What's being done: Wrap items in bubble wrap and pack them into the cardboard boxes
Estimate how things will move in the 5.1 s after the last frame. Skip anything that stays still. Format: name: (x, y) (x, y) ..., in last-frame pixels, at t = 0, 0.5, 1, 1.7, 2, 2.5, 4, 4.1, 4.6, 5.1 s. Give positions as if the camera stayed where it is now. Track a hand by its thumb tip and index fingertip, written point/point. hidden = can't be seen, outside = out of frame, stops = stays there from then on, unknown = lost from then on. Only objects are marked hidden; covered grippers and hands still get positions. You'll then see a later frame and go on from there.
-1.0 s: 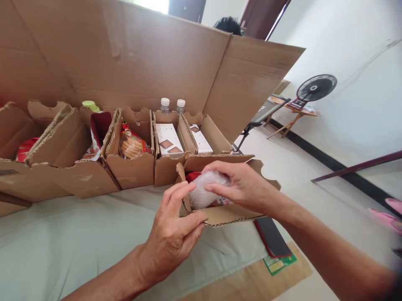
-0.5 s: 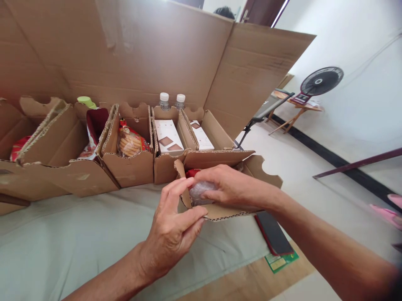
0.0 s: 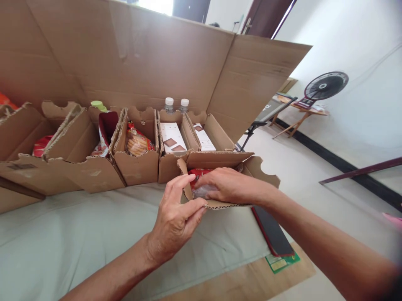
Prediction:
cardboard box with red and pink snack packets: (229, 180) (228, 185) (228, 189) (173, 213) (206, 254) (226, 245) (248, 151) (244, 149) stops
cardboard box with a white carton: (209, 134) (209, 134) (209, 134) (209, 134) (209, 134) (209, 134) (209, 134) (209, 134) (206, 148) (204, 174)
piece of bubble wrap: (203, 192) hidden hidden (135, 228) (160, 258) (193, 245) (240, 156) (240, 156) hidden hidden
left hand: (200, 203)/(207, 204) (201, 201)/(207, 202) (185, 213)/(177, 184) (140, 258)/(136, 232) (155, 282)/(146, 231) (189, 291)/(172, 236) (170, 256)/(182, 249) stops
right hand: (207, 193)/(197, 194) (201, 198)/(198, 204) (289, 197)/(285, 186) (215, 240)/(217, 223) (241, 257)/(241, 242) (274, 230)/(250, 205) (241, 171)/(243, 162) (248, 171)/(251, 164) (215, 163)/(211, 152) (224, 187)/(219, 187)

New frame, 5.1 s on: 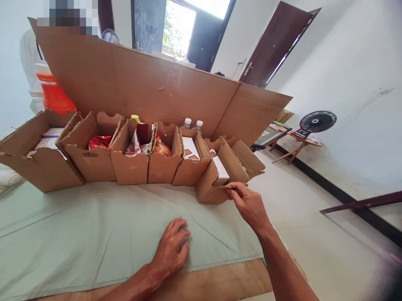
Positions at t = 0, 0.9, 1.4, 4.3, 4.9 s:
cardboard box with a white carton: (221, 171) (224, 222) (225, 220) (234, 184) (234, 184)
piece of bubble wrap: hidden hidden hidden (94, 199) (118, 228)
left hand: (181, 245)/(191, 237) (183, 253)/(184, 263) (188, 255)/(192, 239) (94, 182)/(116, 184) (114, 222)/(123, 220)
right hand: (230, 189)/(225, 190) (253, 201)/(246, 199) (257, 212)/(242, 208) (90, 199)/(111, 185) (176, 211)/(176, 208)

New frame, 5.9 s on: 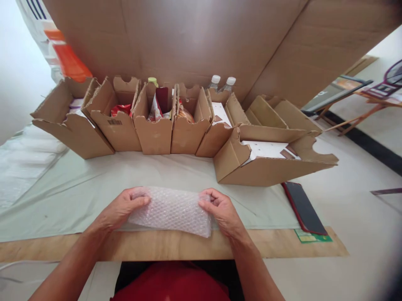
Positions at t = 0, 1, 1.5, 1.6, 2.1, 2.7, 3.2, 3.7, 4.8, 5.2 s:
piece of bubble wrap: (173, 210) (171, 197) (174, 198) (175, 200) (180, 207) (172, 208) (165, 198) (163, 204) (160, 203) (163, 212)
left hand: (153, 199)/(152, 202) (161, 187)/(161, 188) (148, 195)/(144, 191) (145, 199)/(141, 198) (171, 174)/(176, 166) (166, 230)/(177, 220) (160, 209)/(161, 193) (161, 226)/(165, 216) (151, 203)/(151, 195) (152, 214)/(156, 196)
right hand: (198, 201)/(199, 199) (181, 208)/(180, 191) (200, 190)/(198, 182) (199, 191)/(197, 189) (197, 230)/(194, 209) (196, 220)/(188, 215) (182, 218)/(171, 209) (180, 213)/(172, 215) (168, 204)/(166, 190) (172, 220)/(169, 210)

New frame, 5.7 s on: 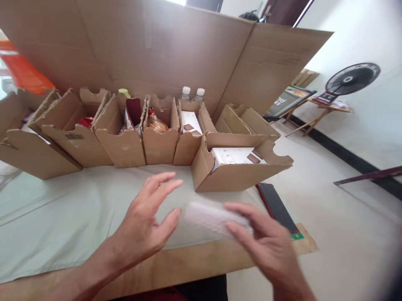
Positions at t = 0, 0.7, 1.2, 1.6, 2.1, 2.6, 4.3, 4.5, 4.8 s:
cardboard box with a white carton: (239, 164) (240, 168) (239, 168) (240, 164) (220, 190) (228, 191) (247, 170) (248, 160) (233, 142)
piece of bubble wrap: (214, 219) (215, 150) (214, 152) (199, 168) (182, 186) (171, 184) hidden hidden hidden
left hand: (174, 204)/(184, 182) (211, 181)/(224, 165) (208, 186)/(206, 160) (207, 189)/(204, 163) (178, 221)/(176, 199) (164, 221)/(166, 204) (238, 265)/(243, 217) (243, 238)/(243, 199) (236, 197)/(236, 174)
right hand: (228, 221)/(224, 209) (218, 147)/(214, 148) (221, 148)/(212, 143) (289, 179)/(303, 169) (246, 212)/(250, 208) (234, 221)/(244, 215) unknown

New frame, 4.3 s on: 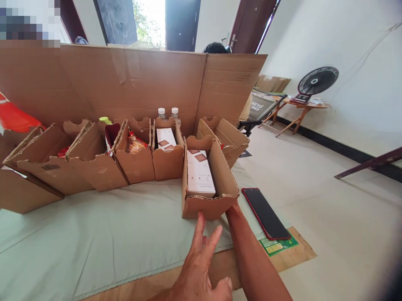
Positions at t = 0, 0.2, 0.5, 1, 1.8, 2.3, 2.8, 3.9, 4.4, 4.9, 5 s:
cardboard box with a white carton: (207, 177) (207, 168) (201, 152) (192, 139) stops
cardboard box with a white carton: (168, 149) (168, 149) (168, 149) (168, 149) (162, 167) (158, 223) (194, 182) (202, 176) (205, 177) (172, 170) (172, 170)
left hand: (220, 282)/(218, 226) (222, 249)/(219, 207) (214, 206)/(213, 182) (181, 235)/(189, 214) (142, 287)/(153, 271) outside/(123, 289) (155, 237)/(151, 205) (171, 221)/(167, 193) (173, 220)/(168, 191) (91, 226)/(96, 212) (15, 232)/(28, 216)

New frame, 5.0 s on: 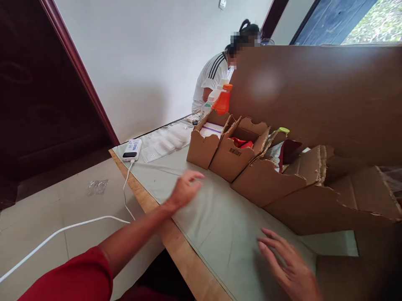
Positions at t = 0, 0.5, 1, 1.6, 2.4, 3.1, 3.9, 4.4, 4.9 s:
piece of bubble wrap: hidden hidden (178, 137) (212, 200) (232, 299) outside (263, 300) outside outside
left hand: (198, 184)/(205, 179) (175, 146)/(176, 144) (178, 140)/(180, 140) (200, 181)/(195, 180) (240, 266)/(224, 264) (232, 238)/(229, 241) (210, 243)/(209, 227) (209, 248)/(205, 242) (245, 220)/(243, 218)
right hand: (262, 247)/(257, 243) (248, 235)/(246, 233) (250, 236)/(247, 234) (248, 241)/(256, 223) outside/(268, 285) outside outside outside outside

